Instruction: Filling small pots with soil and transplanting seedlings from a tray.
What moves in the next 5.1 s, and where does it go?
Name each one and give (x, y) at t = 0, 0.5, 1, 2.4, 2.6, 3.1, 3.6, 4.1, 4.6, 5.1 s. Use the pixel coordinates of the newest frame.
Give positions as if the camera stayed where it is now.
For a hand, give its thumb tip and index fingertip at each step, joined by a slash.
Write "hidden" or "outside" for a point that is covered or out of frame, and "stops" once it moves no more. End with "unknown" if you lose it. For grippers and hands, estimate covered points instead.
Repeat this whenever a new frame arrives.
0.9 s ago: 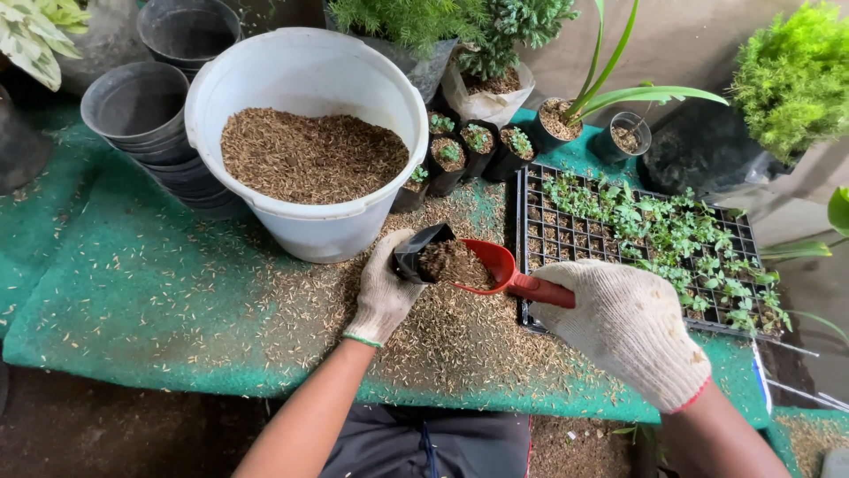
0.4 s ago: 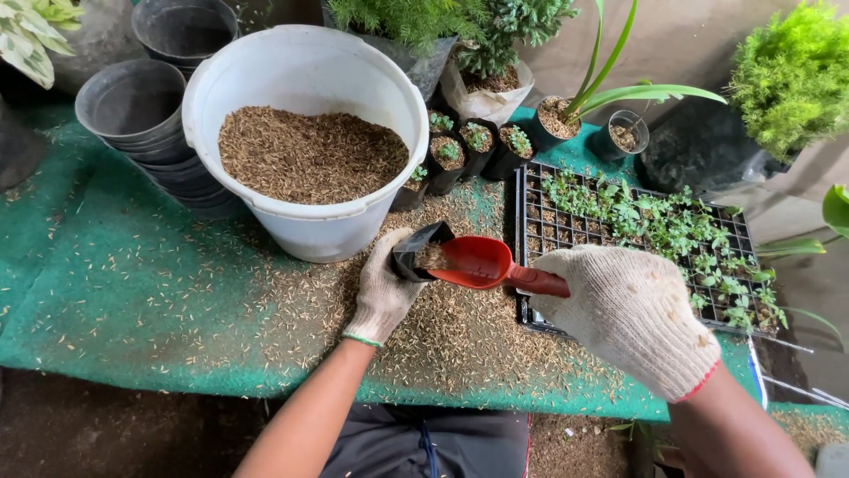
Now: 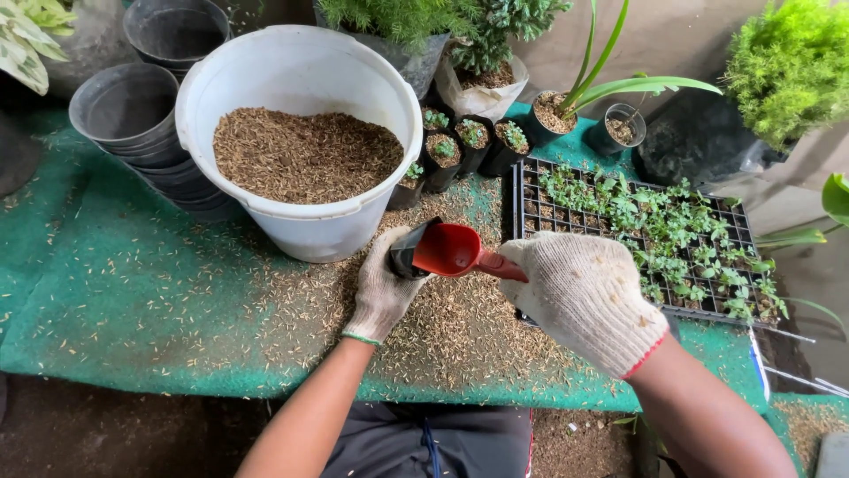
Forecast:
red plastic scoop: (462, 254) (455, 254) (467, 250) (504, 275) (511, 236) (471, 198) (455, 242) (450, 220) (399, 129) (334, 118)
small black plastic grow bag: (409, 252) (407, 252) (409, 252) (417, 251) (430, 263) (435, 277) (416, 266) (416, 262) (423, 254) (423, 255)
left hand: (402, 234)/(416, 237) (444, 260)/(421, 227) (440, 268)/(411, 227) (429, 272)/(411, 230) (409, 232)/(417, 231) (464, 304)/(434, 235) (441, 247)/(434, 233) (440, 281)/(426, 232) (437, 285)/(408, 232) (440, 281)/(421, 238)
right hand: (497, 283)/(484, 266) (490, 278)/(508, 276) (507, 282)/(508, 255) (482, 325)/(488, 334) (470, 290)/(483, 303) (461, 272)/(472, 263) (433, 294)/(459, 276) (432, 284)/(451, 272) (454, 193)/(467, 157) (389, 116)/(390, 101)

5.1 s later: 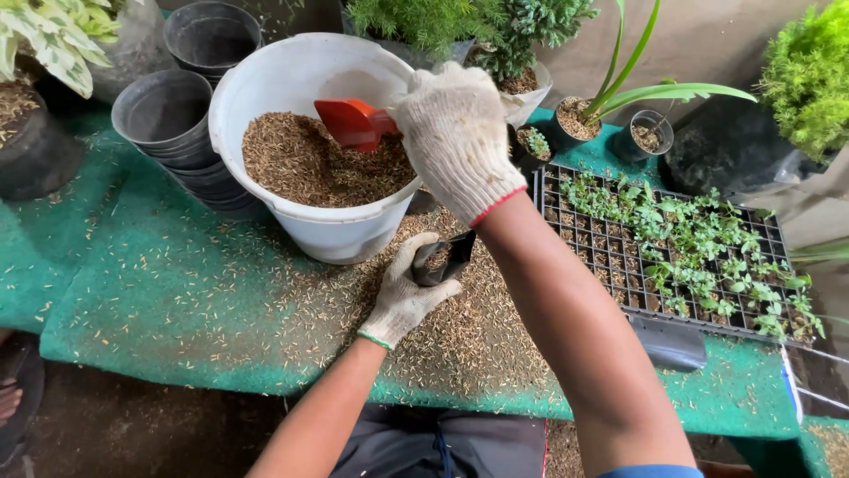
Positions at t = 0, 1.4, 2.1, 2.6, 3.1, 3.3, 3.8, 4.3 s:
red plastic scoop: (358, 123) (340, 149) (443, 152) (458, 154) (536, 275) (531, 279) (527, 278) (516, 266)
left hand: (458, 286)/(440, 243) (456, 280)/(430, 232) (450, 279)/(436, 238) (456, 282)/(430, 232) (458, 283)/(431, 236) (458, 284)/(431, 235) (446, 265)/(428, 230) (428, 235)/(429, 240)
right hand: (412, 121)/(414, 106) (388, 181)/(377, 157) (484, 210)/(487, 180) (496, 223)/(504, 185) (576, 328)/(581, 298) (570, 336)/(574, 302) (562, 329)/(572, 308) (550, 295)/(554, 279)

